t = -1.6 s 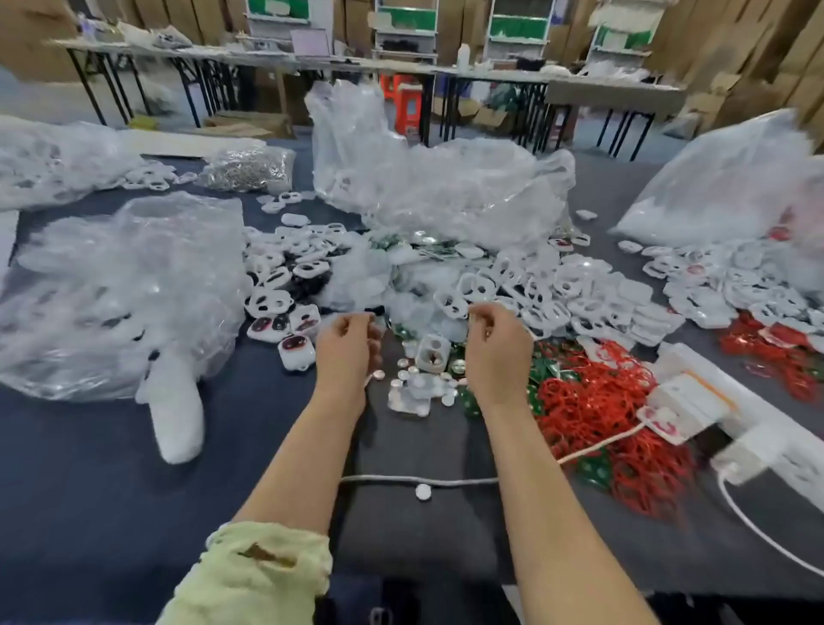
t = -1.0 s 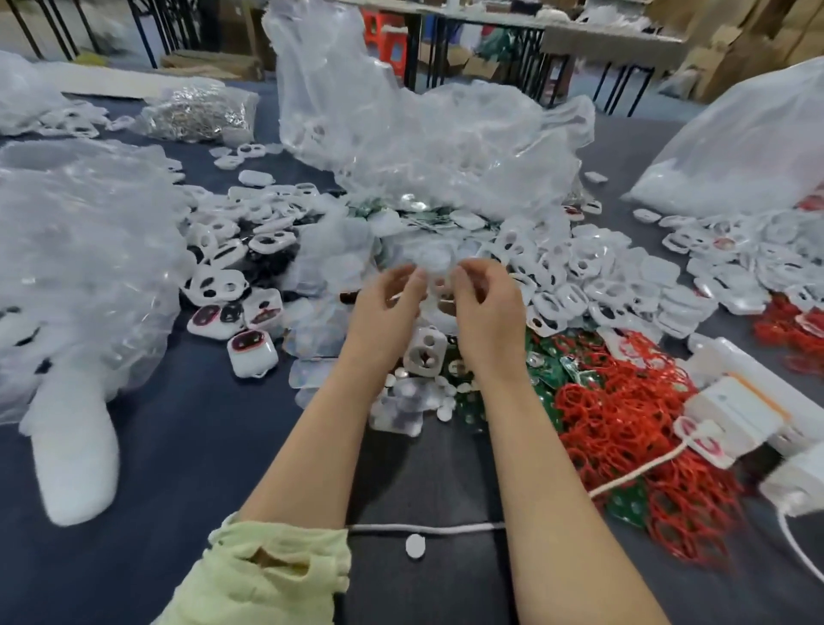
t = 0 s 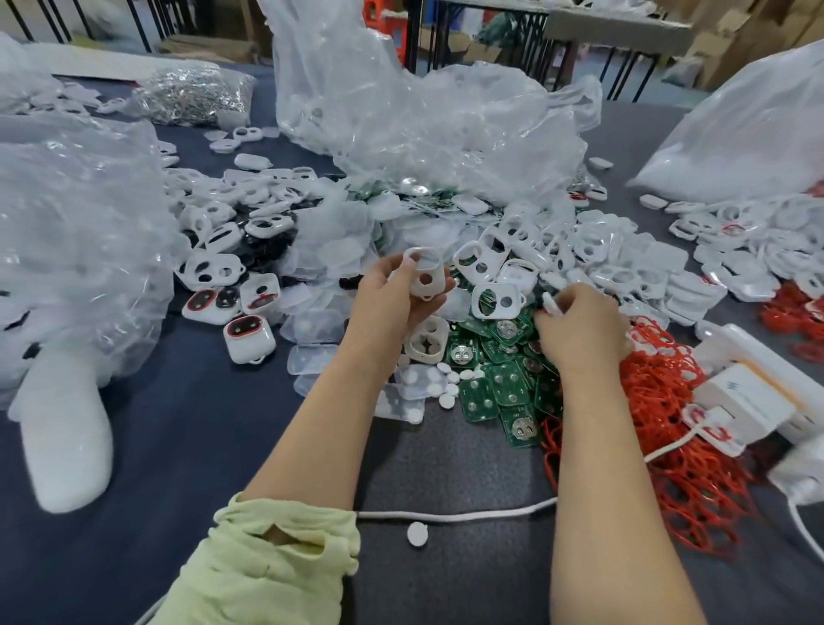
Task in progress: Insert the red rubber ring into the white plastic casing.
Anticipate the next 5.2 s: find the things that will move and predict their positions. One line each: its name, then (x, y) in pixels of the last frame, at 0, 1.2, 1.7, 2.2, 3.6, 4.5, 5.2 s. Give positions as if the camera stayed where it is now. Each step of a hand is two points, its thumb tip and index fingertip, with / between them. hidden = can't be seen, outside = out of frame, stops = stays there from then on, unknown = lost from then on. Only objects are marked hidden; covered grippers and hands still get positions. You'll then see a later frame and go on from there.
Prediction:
white plastic casing: (425, 274) (407, 228) hidden hidden (420, 270) (428, 270) (429, 271)
red rubber ring: hidden (333, 405) hidden hidden (435, 266) stops
left hand: (411, 262)/(417, 256) (395, 217)/(400, 213) unknown
right hand: (544, 309)/(555, 299) (333, 382)/(307, 397) unknown

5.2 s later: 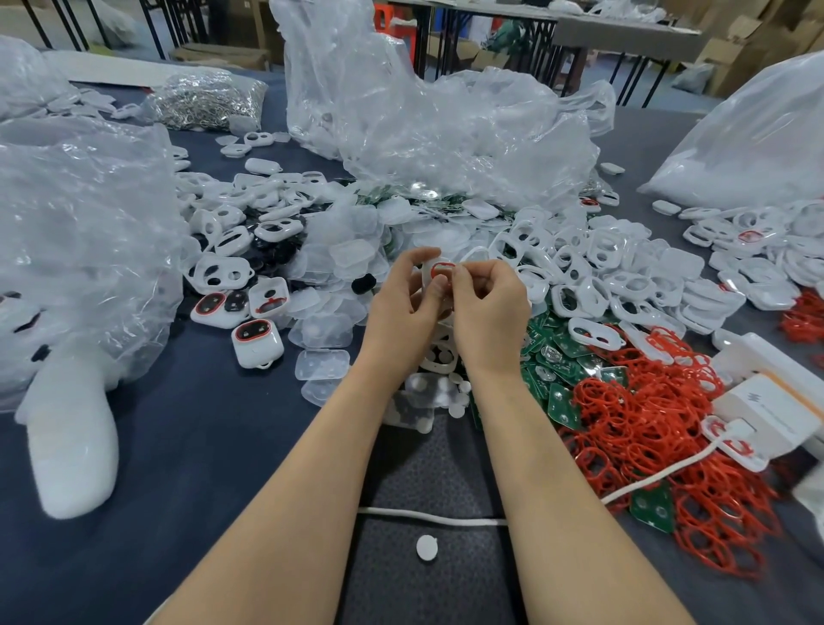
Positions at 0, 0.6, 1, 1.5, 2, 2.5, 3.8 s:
white plastic casing: (439, 276) (437, 291) (436, 290) (436, 289) (437, 292) (439, 295) (436, 281)
left hand: (443, 275)/(445, 253) (432, 275)/(444, 258) (430, 270)/(442, 250) stops
right hand: (462, 263)/(458, 268) (448, 273)/(444, 266) (451, 270)/(449, 269) (456, 266)/(454, 272) (453, 265)/(454, 272) (456, 269)/(456, 274) (449, 267)/(444, 261)

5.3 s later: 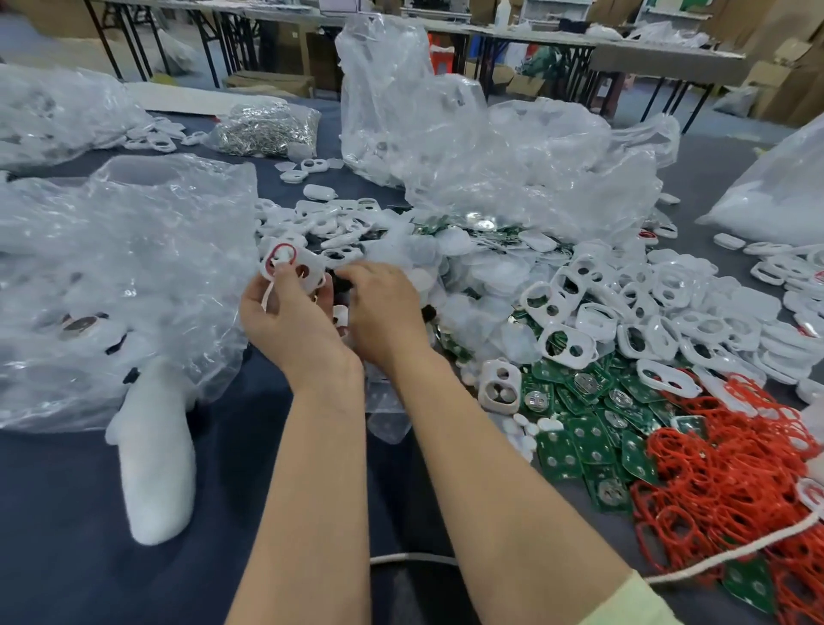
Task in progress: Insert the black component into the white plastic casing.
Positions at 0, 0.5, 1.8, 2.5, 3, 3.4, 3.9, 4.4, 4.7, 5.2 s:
white plastic casing: (294, 265) (326, 259) (493, 313) (482, 301) (494, 292) (500, 293) (502, 297) (507, 293) (500, 301) (508, 299)
red rubber ring: (282, 255) (314, 248) (495, 299) hidden hidden hidden hidden hidden hidden hidden
black oval component: hidden hidden (517, 300) (518, 295) (499, 306) (499, 309) (495, 309) (502, 306) (497, 312) (502, 305)
left hand: (281, 262)/(277, 266) (314, 255)/(308, 257) (482, 302)/(493, 291) (472, 298)/(484, 292) (484, 293)/(490, 287) (484, 297)/(495, 287) (498, 310)/(500, 292) (494, 304)/(499, 299) (491, 313)/(496, 306) (490, 306)/(508, 300)
right hand: (350, 293)/(334, 266) (373, 290)/(365, 280) (528, 301)/(530, 292) (526, 298)/(529, 289) (511, 303)/(510, 301) (508, 304)/(513, 303) (509, 303)/(510, 306) (506, 305)/(502, 309) (505, 306)/(504, 311) (510, 307)/(512, 305)

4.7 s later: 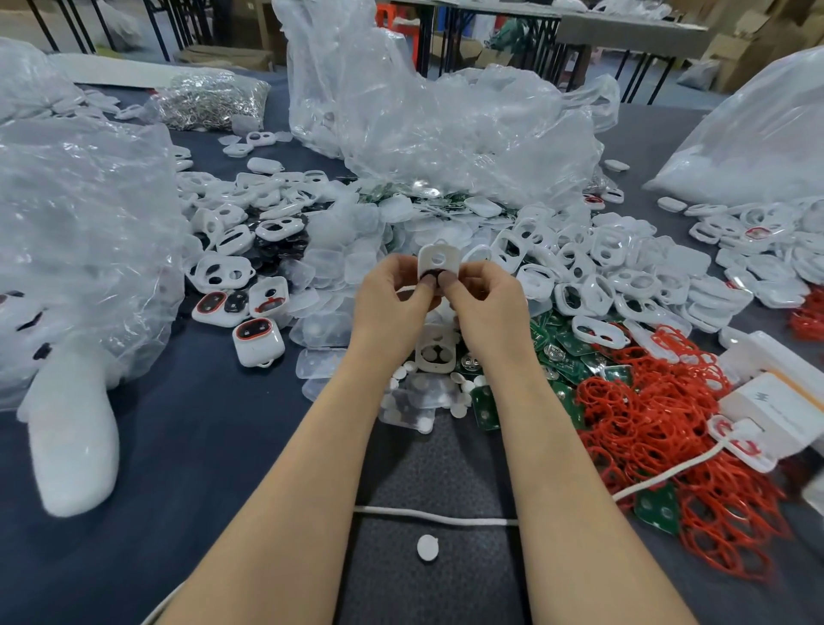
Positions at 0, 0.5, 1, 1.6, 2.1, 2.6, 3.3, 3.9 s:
white plastic casing: (438, 264) (443, 262) (421, 283) (439, 282) (441, 275) (440, 284) (438, 287) (433, 283)
red rubber ring: hidden hidden (419, 267) (440, 268) hidden hidden (438, 278) (434, 269)
black oval component: (435, 276) (438, 268) (419, 267) (440, 268) (441, 274) (438, 277) (449, 277) (459, 278)
left hand: (430, 277)/(433, 269) (426, 269)/(441, 261) (406, 261)/(406, 254) (425, 262)/(428, 252) (431, 274)/(437, 266) (435, 267)/(444, 259) (431, 272)/(443, 263) (422, 263)/(421, 263)
right hand: (442, 269)/(442, 274) (447, 270)/(449, 268) (452, 278)/(431, 258) (452, 266)/(451, 255) (437, 267)/(442, 261) (443, 272)/(435, 251) (457, 275)/(446, 254) (461, 282)/(449, 268)

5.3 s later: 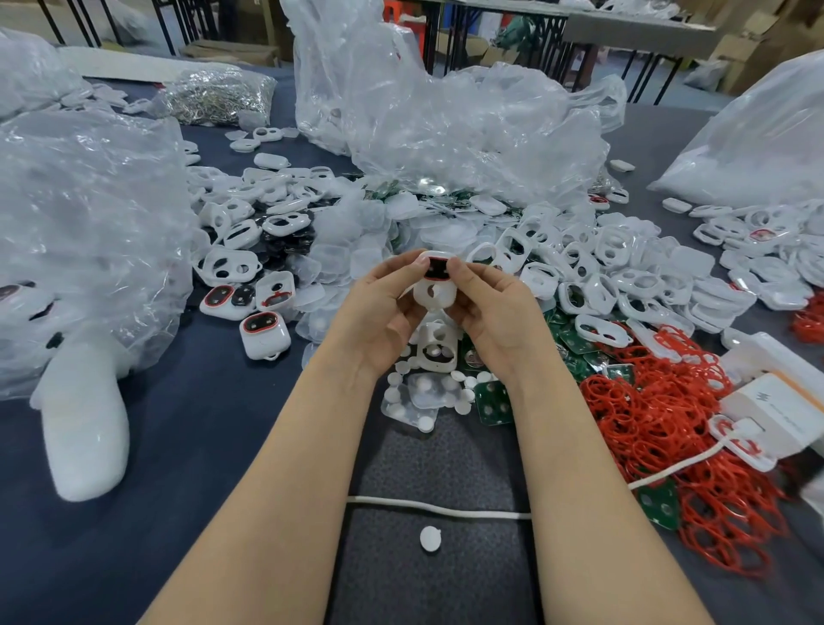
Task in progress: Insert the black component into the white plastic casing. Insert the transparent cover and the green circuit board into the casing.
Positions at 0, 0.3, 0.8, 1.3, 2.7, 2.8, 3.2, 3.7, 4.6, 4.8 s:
white plastic casing: (435, 281) (441, 284) (445, 280) (450, 272) (399, 261) (406, 262) (415, 265) (428, 266) (443, 260) (429, 257)
red rubber ring: (436, 268) (443, 270) (445, 267) (450, 257) hidden hidden hidden hidden hidden hidden
black oval component: (436, 268) (443, 268) (445, 266) (450, 256) (391, 252) (401, 254) (414, 257) (426, 258) (440, 253) (427, 247)
left hand: (429, 261)/(431, 253) (436, 262)/(444, 258) (441, 260)/(449, 256) (433, 249)/(436, 248) (391, 251)/(388, 243) (405, 250)/(400, 243) (411, 257)/(401, 251) (423, 262)/(416, 253) (436, 267)/(434, 245) (425, 264)/(421, 235)
right hand: (449, 261)/(439, 267) (456, 259)/(441, 267) (457, 260)/(445, 265) (464, 250)/(457, 261) (434, 269)/(443, 267) (427, 269)/(435, 267) (431, 269)/(433, 268) (438, 272)/(451, 265) (444, 269)/(453, 268) (432, 262)/(438, 262)

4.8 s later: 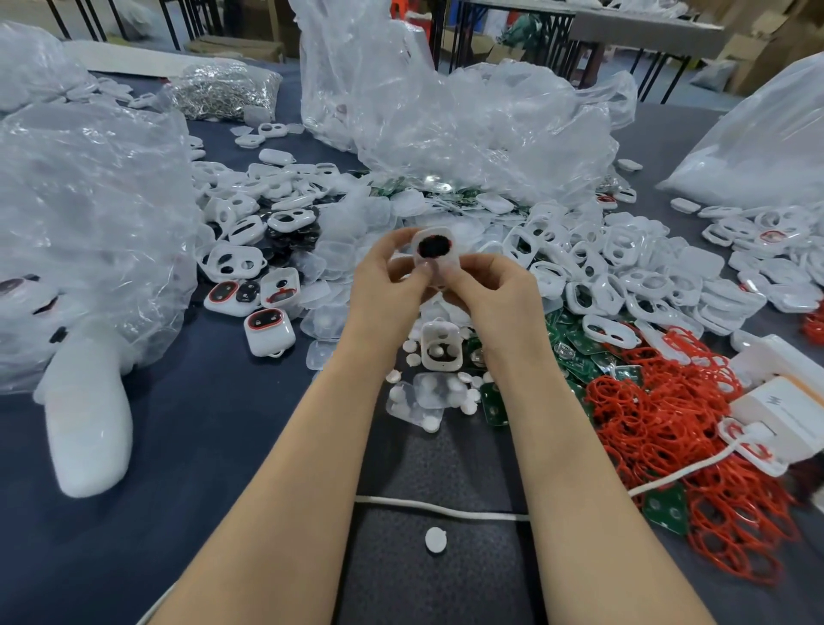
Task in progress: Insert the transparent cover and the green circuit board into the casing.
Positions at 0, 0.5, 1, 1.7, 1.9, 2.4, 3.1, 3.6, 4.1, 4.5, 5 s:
white plastic casing: (436, 255) (317, 213) (438, 276) (442, 278) (445, 279) (456, 289) (457, 288) (458, 287) (458, 289) (460, 287) (455, 279)
black oval component: (434, 245) (313, 205) (438, 268) (437, 268) (440, 270) (455, 277) (456, 276) stops
transparent plastic cover: hidden hidden (477, 249) (456, 272) (459, 275) (458, 285) (458, 284) (460, 279) (459, 287) (460, 285) (455, 277)
left hand: (432, 262)/(428, 233) (321, 220)/(311, 210) (435, 279)/(437, 264) (428, 267)/(436, 259) (424, 268)/(438, 261) (437, 274)/(453, 268) (435, 270)/(452, 265) (435, 271)/(452, 267) (436, 274)/(457, 267) (438, 271)/(459, 268) (458, 278)/(455, 259)
right hand: (439, 260)/(445, 260) (355, 315)/(357, 299) (484, 246)/(482, 245) (475, 260)/(479, 247) (480, 260)/(476, 252) (469, 266)/(469, 262) (468, 262)/(470, 258) (474, 255)/(474, 254) (462, 263)/(464, 265) (467, 264)/(468, 264) (465, 265)/(477, 242)

